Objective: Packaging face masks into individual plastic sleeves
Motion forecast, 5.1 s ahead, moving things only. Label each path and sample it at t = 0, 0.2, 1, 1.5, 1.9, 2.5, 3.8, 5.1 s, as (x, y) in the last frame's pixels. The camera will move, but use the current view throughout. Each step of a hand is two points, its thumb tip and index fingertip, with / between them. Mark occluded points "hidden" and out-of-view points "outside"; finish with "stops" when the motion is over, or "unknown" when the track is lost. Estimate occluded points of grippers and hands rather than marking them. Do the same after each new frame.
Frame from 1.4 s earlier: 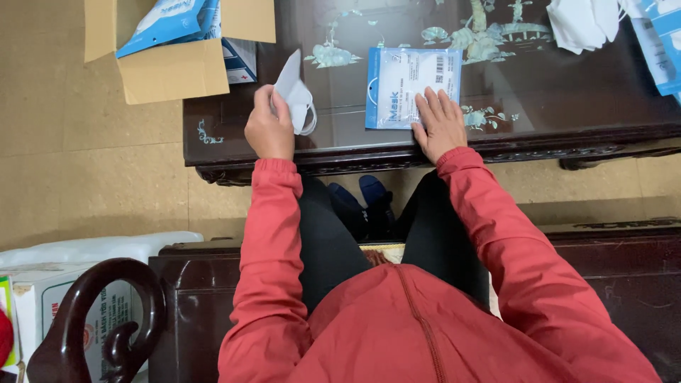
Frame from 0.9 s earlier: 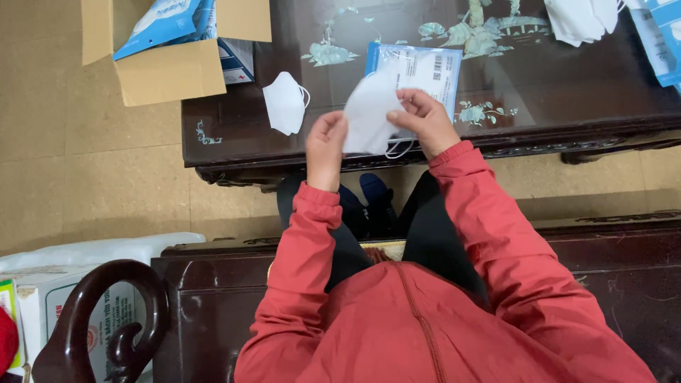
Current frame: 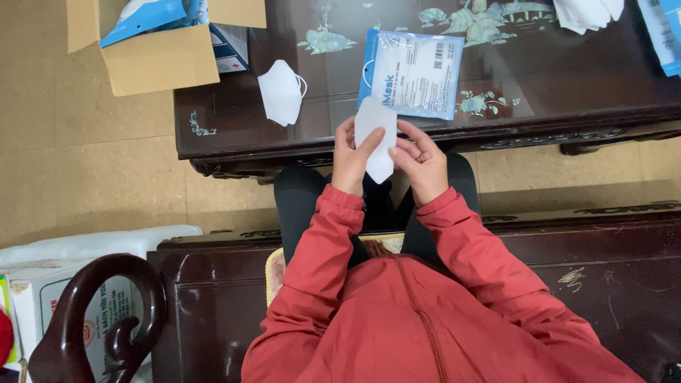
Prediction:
white folded face mask: (377, 138) (377, 136) (356, 80) (366, 81) (369, 72) hidden hidden hidden
blue and clear plastic mask sleeve: (411, 74) (411, 74) (416, 76) (404, 70) (401, 72) (398, 82) (401, 84) (403, 81)
left hand: (379, 128)/(364, 121) (383, 131)/(379, 125) (362, 86)/(352, 78) (369, 86)/(360, 83) (366, 73)/(366, 78) (388, 87)/(373, 77) (381, 87)/(372, 74) (287, 104)/(277, 102)
right hand: (391, 149)/(402, 122) (393, 142)/(404, 118) (374, 96)/(382, 98) (375, 100)/(380, 103) (374, 102)/(378, 105) (385, 103)/(392, 93) (392, 113)/(404, 74) (398, 119)/(396, 95)

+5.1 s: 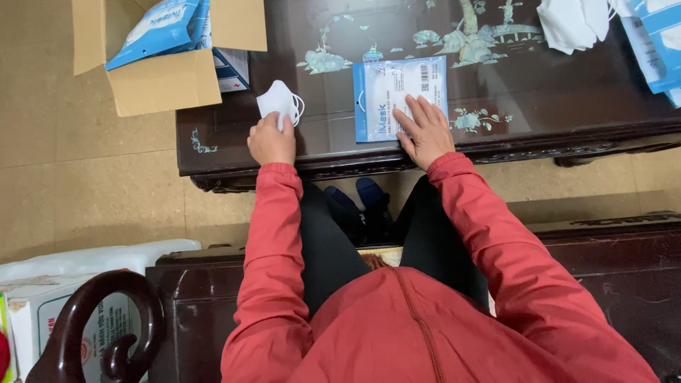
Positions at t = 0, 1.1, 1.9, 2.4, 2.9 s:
white folded face mask: (277, 107) (376, 146) (384, 150) (354, 125) (352, 104)
left hand: (287, 119)/(277, 117) (372, 147)/(367, 141) (389, 147)/(384, 140) (355, 127)/(351, 123) (351, 108)/(349, 100)
right hand: (395, 133)/(393, 111) (395, 152)/(412, 122) (397, 154)/(407, 134) (376, 118)/(385, 105) (371, 120)/(379, 119)

